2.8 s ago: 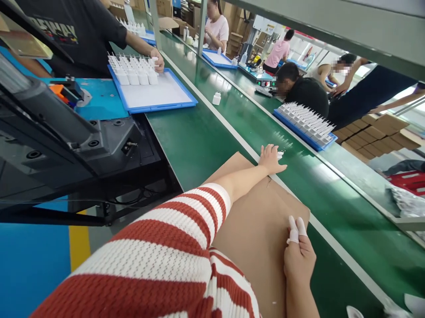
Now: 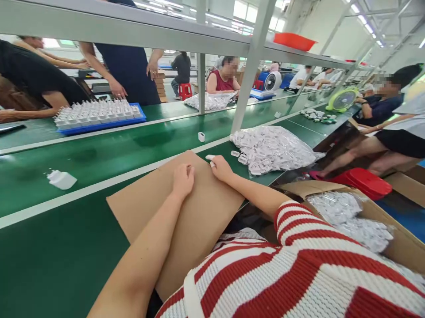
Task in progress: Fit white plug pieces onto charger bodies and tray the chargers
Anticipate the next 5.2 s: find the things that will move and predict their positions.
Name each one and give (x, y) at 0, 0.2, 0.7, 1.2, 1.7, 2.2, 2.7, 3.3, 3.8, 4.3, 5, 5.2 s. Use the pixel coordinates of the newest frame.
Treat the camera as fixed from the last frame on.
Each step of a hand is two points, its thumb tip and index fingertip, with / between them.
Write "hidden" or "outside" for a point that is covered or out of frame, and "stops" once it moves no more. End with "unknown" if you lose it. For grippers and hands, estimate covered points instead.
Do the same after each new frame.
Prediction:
white charger body: (201, 137) (201, 137) (201, 137) (201, 137) (191, 136) (198, 163) (194, 172) (194, 173) (194, 174) (193, 168) (189, 158) (189, 159)
white plug piece: hidden hidden (198, 160) (196, 161) (196, 170) (203, 161) (198, 174) (197, 174) (198, 175) (190, 174) (187, 166) (186, 169)
left hand: (193, 168)/(193, 165) (194, 171)/(189, 166) (191, 173)/(185, 163) (174, 147)/(159, 148) (185, 146)/(179, 145) (198, 176)/(195, 175) (203, 177)/(199, 179) (203, 177)/(199, 181) (203, 178)/(199, 182) (196, 178)/(195, 179) (191, 178)/(187, 167) (190, 177)/(187, 168)
right hand: (214, 166)/(208, 161) (234, 154)/(231, 154) (196, 162)/(194, 157) (198, 168)/(197, 166) (200, 171)/(197, 171) (204, 159)/(201, 159) (202, 173)/(195, 174) (206, 173)/(202, 178) (206, 174)/(203, 177) (197, 177)/(189, 166) (193, 178)/(186, 166) (192, 179)/(185, 168)

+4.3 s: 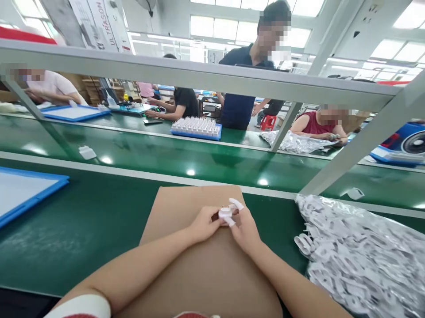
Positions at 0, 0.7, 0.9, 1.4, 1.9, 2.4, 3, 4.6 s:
white charger body: (225, 216) (226, 206) (226, 206) (222, 210) (220, 211) (220, 208) stops
white plug piece: (225, 211) (226, 201) (224, 203) (223, 203) (220, 204) (221, 202) (221, 201) hidden
left hand: (228, 219)/(228, 218) (223, 218)/(226, 203) (222, 215)/(225, 202) (222, 210)/(221, 201) (221, 205)/(223, 207) (218, 198)/(225, 202) (217, 197)/(228, 200) (222, 212)/(223, 203)
right hand: (229, 219)/(228, 202) (225, 218)/(226, 200) (224, 218)/(223, 201) (220, 222)/(223, 202) (224, 225)/(218, 205) (228, 221)/(221, 206) (228, 220)/(223, 206) (225, 214)/(224, 210)

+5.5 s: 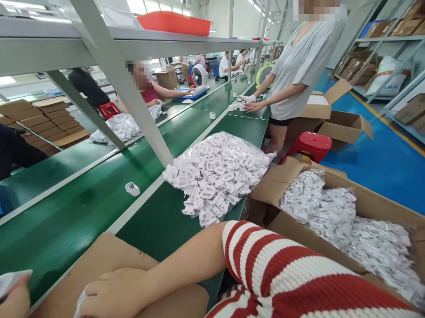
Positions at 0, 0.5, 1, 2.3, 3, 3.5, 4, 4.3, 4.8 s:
white charger body: (132, 188) (132, 188) (132, 188) (132, 188) (132, 188) (132, 188) (61, 300) (109, 302) (125, 289)
white plug piece: hidden hidden hidden hidden hidden hidden hidden (188, 211) (118, 267)

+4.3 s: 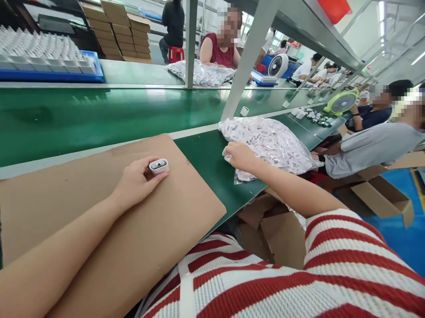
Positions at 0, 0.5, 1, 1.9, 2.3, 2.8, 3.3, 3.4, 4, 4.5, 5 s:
white charger body: (159, 166) (171, 168) (171, 173) (167, 171) (165, 172) (164, 170) (163, 171) (164, 170) (158, 168) (130, 136) (110, 138)
white plug piece: (226, 154) (170, 152) (158, 157) (154, 163) (154, 167) (153, 167) (155, 168) (158, 168) (156, 163) (130, 130) (105, 131)
white plug piece: hidden hidden hidden hidden hidden hidden hidden hidden hidden (185, 154) (178, 159)
left hand: (165, 173)/(162, 163) (164, 177)/(161, 172) (163, 175)/(164, 170) (162, 172)/(159, 171) (163, 171)/(160, 172) (163, 172)/(160, 172) (163, 171)/(160, 173) (163, 172)/(160, 174) (159, 172)/(157, 165) (140, 143)/(132, 140) (147, 112)/(129, 101)
right hand: (231, 158)/(225, 157) (164, 149)/(175, 155) (164, 158)/(163, 145) (159, 158)/(156, 155) (163, 164)/(154, 164) (162, 164)/(152, 164) (167, 166)/(154, 166) (169, 165)/(157, 164) (213, 159)/(207, 155) (192, 160)/(184, 157) (176, 163)/(172, 154)

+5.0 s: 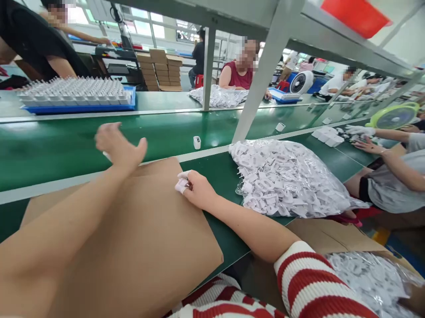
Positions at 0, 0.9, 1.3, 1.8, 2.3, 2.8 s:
white charger body: (125, 160) (83, 164) stops
white charger body: (197, 142) (168, 203) (164, 208) (162, 210) (161, 210) (110, 160)
white plug piece: (122, 154) (75, 158) stops
white plug piece: (181, 184) (184, 188) (175, 201) (173, 203) (173, 200) (118, 153)
left hand: (159, 137)/(145, 127) (179, 204)/(181, 193) (181, 208)/(180, 206) (181, 209)/(179, 209) (180, 209)/(178, 206) (127, 162)/(121, 160)
right hand: (179, 188)/(176, 179) (183, 186)/(185, 181) (184, 201)/(169, 198) (184, 202)/(167, 200) (179, 200)/(171, 199) (166, 213)/(170, 189)

